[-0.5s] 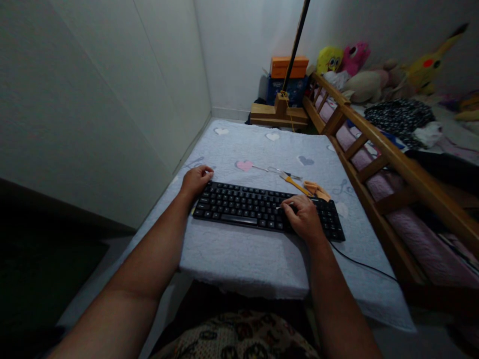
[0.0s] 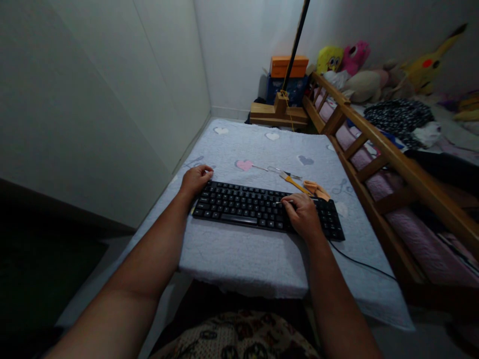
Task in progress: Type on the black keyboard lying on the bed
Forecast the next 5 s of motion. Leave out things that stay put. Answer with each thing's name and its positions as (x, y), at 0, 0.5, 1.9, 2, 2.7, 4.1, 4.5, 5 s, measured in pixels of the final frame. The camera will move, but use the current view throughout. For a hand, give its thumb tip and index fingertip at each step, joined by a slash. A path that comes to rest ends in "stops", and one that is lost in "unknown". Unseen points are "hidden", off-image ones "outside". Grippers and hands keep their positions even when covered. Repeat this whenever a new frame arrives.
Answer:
small white cotton swab: (282, 202) (284, 202) (290, 201) (292, 201) (288, 201) (296, 209) stops
right hand: (284, 201)/(280, 204) (288, 201)/(285, 203) (293, 200)/(290, 204) (294, 200)/(291, 204) (292, 200)/(290, 204) (299, 207)/(297, 211) stops

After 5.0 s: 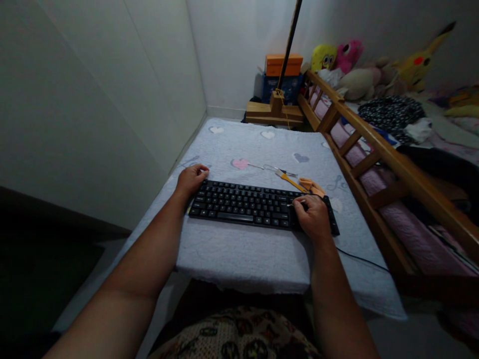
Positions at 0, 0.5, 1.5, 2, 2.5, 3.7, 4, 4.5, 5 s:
small white cotton swab: (292, 204) (291, 211) (285, 210) (284, 209) (284, 206) (283, 202) (282, 205) (283, 201) (286, 199)
right hand: (296, 201)/(293, 206) (296, 206)/(294, 212) (289, 206)/(288, 211) (288, 205)/(286, 210) (288, 204)/(285, 207) (286, 201)/(282, 203) (286, 202)/(283, 206) (286, 200)/(282, 202) (290, 199)/(287, 202)

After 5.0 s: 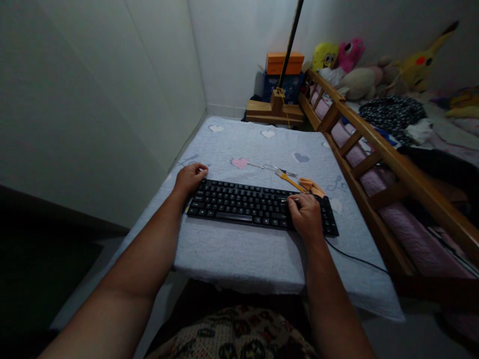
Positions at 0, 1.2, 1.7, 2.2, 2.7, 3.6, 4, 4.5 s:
small white cotton swab: (286, 199) (287, 201) (291, 201) (291, 206) (290, 212) (283, 211) (284, 208) (281, 205)
right hand: (290, 199)/(286, 202) (290, 199)/(287, 202) (294, 200)/(291, 202) (296, 202)/(293, 208) (294, 206)/(292, 213) (287, 207)/(286, 212) (287, 204)/(285, 208) (285, 204)/(283, 206)

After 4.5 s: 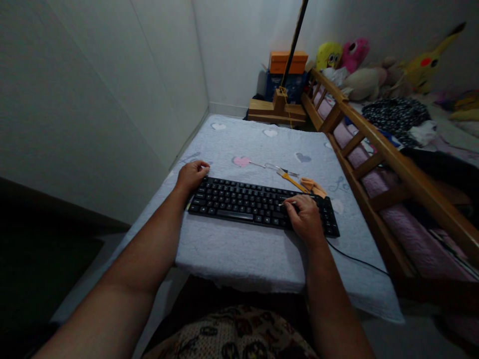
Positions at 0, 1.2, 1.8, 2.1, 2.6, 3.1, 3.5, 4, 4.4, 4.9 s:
small white cotton swab: (282, 204) (285, 208) (278, 210) (282, 211) (288, 211) (291, 213) (288, 212) (283, 211) (277, 210) (288, 211)
right hand: (287, 203)/(284, 205) (288, 206)/(286, 212) (282, 207)/(280, 211) (286, 207)/(284, 211) (291, 208)/(289, 213) (296, 208)/(294, 213) (293, 207)/(291, 212) (287, 207)/(285, 212) (281, 209)/(279, 212) (291, 208)/(289, 212)

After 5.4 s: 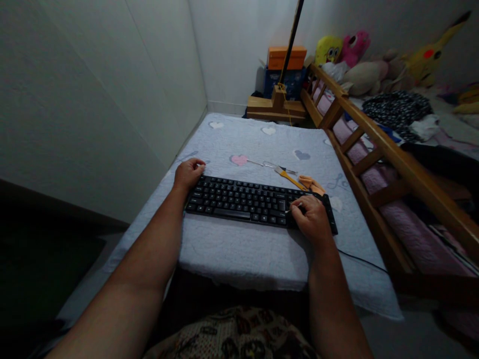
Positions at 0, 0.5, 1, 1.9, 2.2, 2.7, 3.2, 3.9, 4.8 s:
small white cotton swab: (289, 211) (289, 214) (290, 212) (283, 215) (277, 214) (275, 213) (275, 213) (283, 214) (281, 214)
right hand: (293, 206)/(291, 211) (293, 207)/(293, 213) (293, 205)/(292, 212) (286, 209)/(285, 216) (281, 209)/(281, 215) (278, 210)/(277, 214) (278, 209)/(277, 214) (286, 210)/(285, 214) (284, 209)/(283, 214)

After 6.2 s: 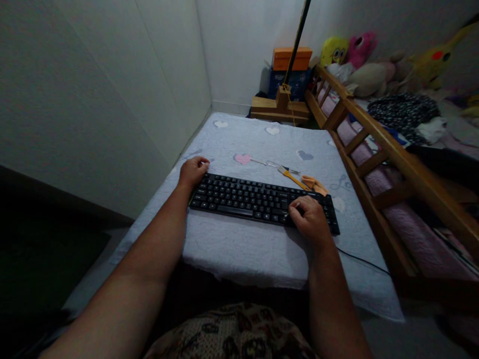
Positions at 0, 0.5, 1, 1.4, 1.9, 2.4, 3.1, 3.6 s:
small white cotton swab: (288, 212) (291, 212) (292, 209) (291, 207) (289, 207) (283, 207) (280, 207) (275, 207)
right hand: (292, 207)/(291, 213) (294, 207)/(294, 213) (295, 204)/(294, 210) (294, 203)/(293, 209) (292, 205)/(291, 209) (287, 205)/(285, 208) (283, 205)/(280, 208) (278, 206)/(275, 209)

